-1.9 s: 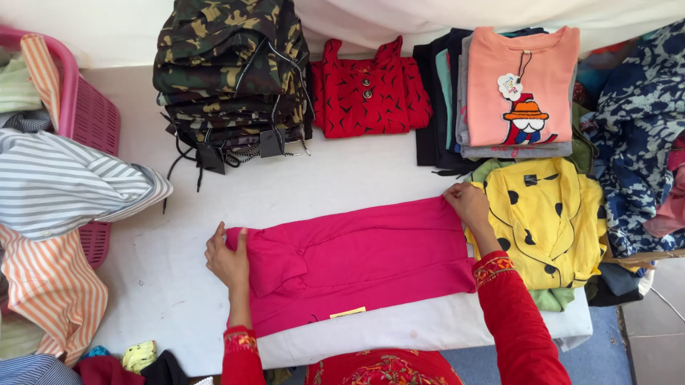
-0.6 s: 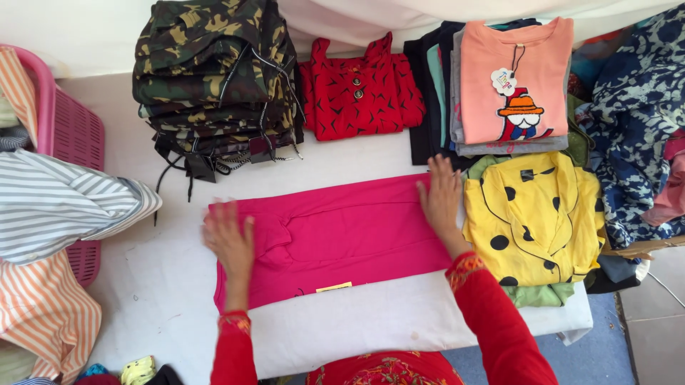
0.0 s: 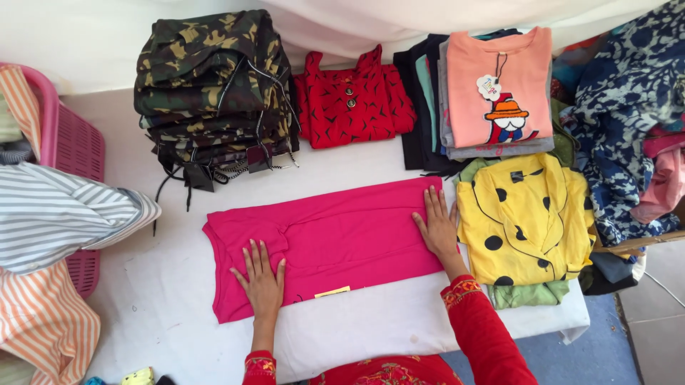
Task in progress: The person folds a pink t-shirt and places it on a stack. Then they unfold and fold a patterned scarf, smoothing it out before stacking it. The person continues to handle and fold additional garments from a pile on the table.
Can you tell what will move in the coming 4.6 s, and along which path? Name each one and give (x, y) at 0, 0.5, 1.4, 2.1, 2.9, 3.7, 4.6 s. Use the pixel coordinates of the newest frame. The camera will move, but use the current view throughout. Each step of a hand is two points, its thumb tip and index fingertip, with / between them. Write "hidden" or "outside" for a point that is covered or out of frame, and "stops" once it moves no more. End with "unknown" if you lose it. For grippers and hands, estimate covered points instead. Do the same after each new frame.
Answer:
hot pink t-shirt: (334, 244) (332, 245) (328, 245) (329, 246) (329, 245) (313, 246) (307, 247)
left hand: (286, 260)/(260, 242) (443, 290)/(452, 264) (438, 281)/(434, 250) (436, 282)/(433, 252) (461, 280)/(461, 260) (380, 280)/(377, 278) (380, 283)/(377, 268)
right hand: (414, 213)/(428, 189) (436, 190)/(435, 176) (459, 273)/(463, 269) (469, 268)/(472, 264) (449, 212)/(450, 202) (372, 188)/(383, 178) (363, 226)/(360, 206)

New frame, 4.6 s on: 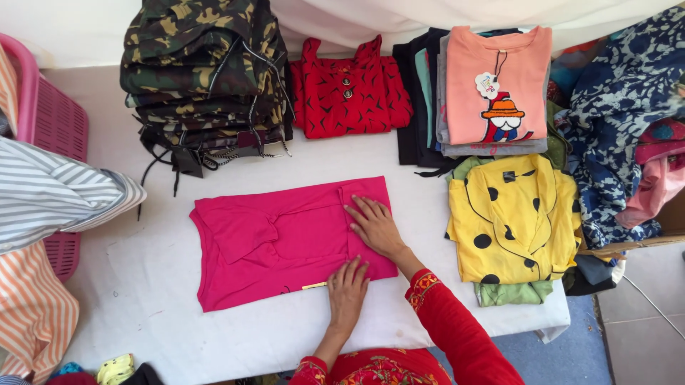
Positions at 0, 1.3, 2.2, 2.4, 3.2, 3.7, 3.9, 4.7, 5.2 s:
hot pink t-shirt: (295, 242) (255, 248) (244, 248) (259, 245) (341, 268) (339, 267) (342, 267) (345, 267) (351, 218)
left hand: (368, 280)/(366, 264) (226, 304)/(210, 309) (277, 291)/(250, 286) (296, 283)/(285, 274) (305, 282)/(292, 279) (296, 279)/(271, 274) (321, 260)/(295, 244) (302, 260)/(283, 242) (306, 257)/(304, 248)
right hand: (353, 222)/(351, 202) (234, 198)/(242, 179) (275, 209)/(281, 190) (298, 205)/(303, 185) (354, 225)/(367, 211) (360, 210)/(364, 208) (351, 212)/(359, 207) (354, 225)/(349, 199) (395, 217)/(399, 178)

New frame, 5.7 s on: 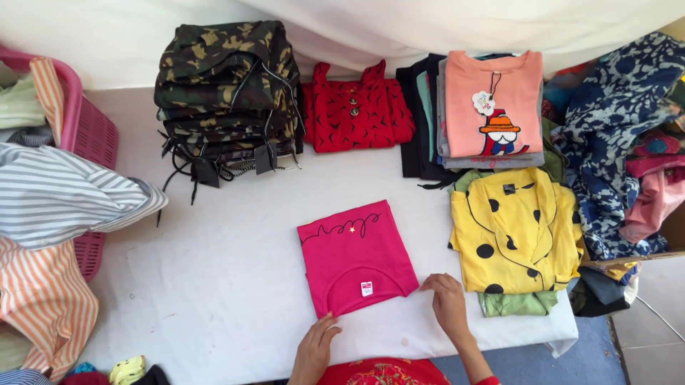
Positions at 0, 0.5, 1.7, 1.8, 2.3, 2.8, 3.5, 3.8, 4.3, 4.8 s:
hot pink t-shirt: (356, 258) (358, 260) (382, 277) (380, 282) (399, 269) (382, 271) (423, 274) (503, 236) (505, 101) (487, 105)
left hand: (326, 336)/(337, 325) (344, 319)/(333, 289) (406, 272)/(420, 251) (432, 271)/(458, 239) (438, 255)/(438, 244) (409, 268)/(408, 252) (423, 262)/(410, 260) (465, 224)/(456, 222) (463, 77)/(439, 65) (478, 122)/(470, 86)
right hand: (435, 294)/(421, 292) (391, 290)/(390, 268) (434, 267)/(446, 253) (432, 272)/(447, 257) (412, 282)/(427, 265) (420, 293)/(420, 281) (460, 278)/(450, 253) (545, 240)/(546, 224) (547, 85)/(573, 69) (488, 109)/(508, 81)

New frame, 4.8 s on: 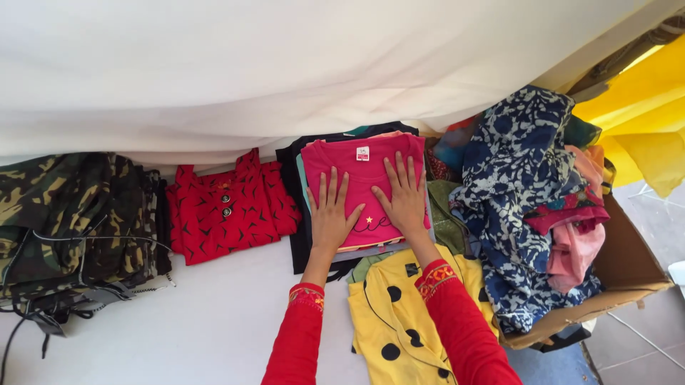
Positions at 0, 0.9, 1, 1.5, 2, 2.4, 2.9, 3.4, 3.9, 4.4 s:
light pink cloth: (575, 251) (575, 251) (575, 251) (575, 251) (575, 251) (575, 251) (560, 247) (604, 277) (587, 278) (587, 278)
navy floral cloth: (514, 187) (514, 187) (514, 187) (514, 187) (514, 187) (514, 187) (514, 187) (514, 187) (514, 187) (578, 178)
left hand: (364, 205)/(345, 171) outside outside outside (316, 370)/(289, 344) (320, 358)/(306, 337) (317, 358)/(306, 340) (318, 356)/(307, 337) stops
right hand: (372, 189)/(387, 157) outside outside outside (388, 368)/(390, 363) (521, 283)/(544, 273) (530, 263)/(538, 264) (648, 286)/(661, 292) (488, 244)/(523, 221) (646, 254)/(649, 247)

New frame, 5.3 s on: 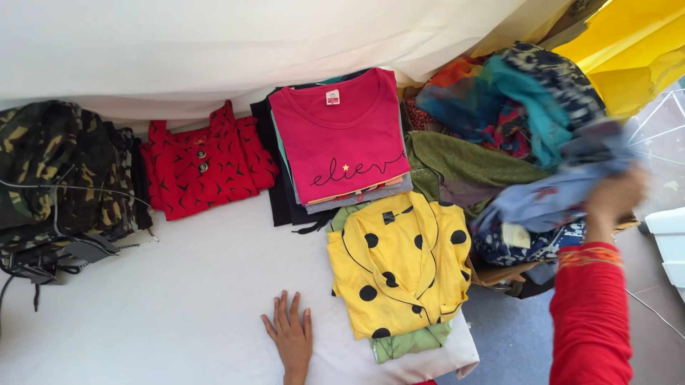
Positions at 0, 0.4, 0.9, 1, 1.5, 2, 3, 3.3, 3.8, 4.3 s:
light blue floral garment: (557, 187) (534, 222) stops
olive green cloth: (460, 166) (451, 165) (556, 152) (595, 142) (573, 167) (592, 175) stops
brown sheer cloth: hidden hidden (454, 168) (454, 168) (454, 168) (454, 168) (454, 168) (454, 168) (515, 105) (517, 109)
right hand: (620, 178)/(630, 165) (472, 173)/(487, 150) (603, 137)/(628, 128) outside/(684, 120) (558, 202)/(566, 178) (446, 207)/(458, 182) (479, 168)/(478, 163) (453, 187)/(459, 179) (467, 149)/(480, 148) (538, 143)/(543, 144)

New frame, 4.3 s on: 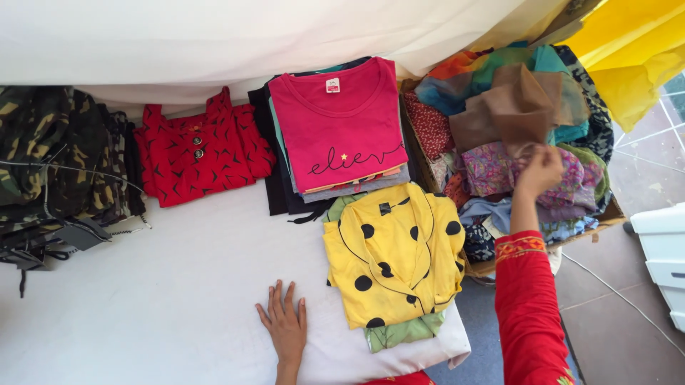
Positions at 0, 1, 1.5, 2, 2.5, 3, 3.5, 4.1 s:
purple patterned scarf: (527, 171) (539, 181) (488, 290) (237, 332) (88, 344) (88, 344) (106, 300) outside
brown sheer cloth: (514, 109) (495, 127) stops
left hand: (302, 300)/(290, 284) (300, 299)/(288, 282) (299, 304)/(295, 290) (189, 336)/(172, 319) outside (174, 342)/(172, 332) (70, 379)/(65, 382) outside
right hand: (533, 143)/(538, 144) (537, 174)/(540, 168) (554, 210)/(570, 212) (409, 287)/(415, 282) (328, 329)/(326, 322) outside outside outside/(253, 382)

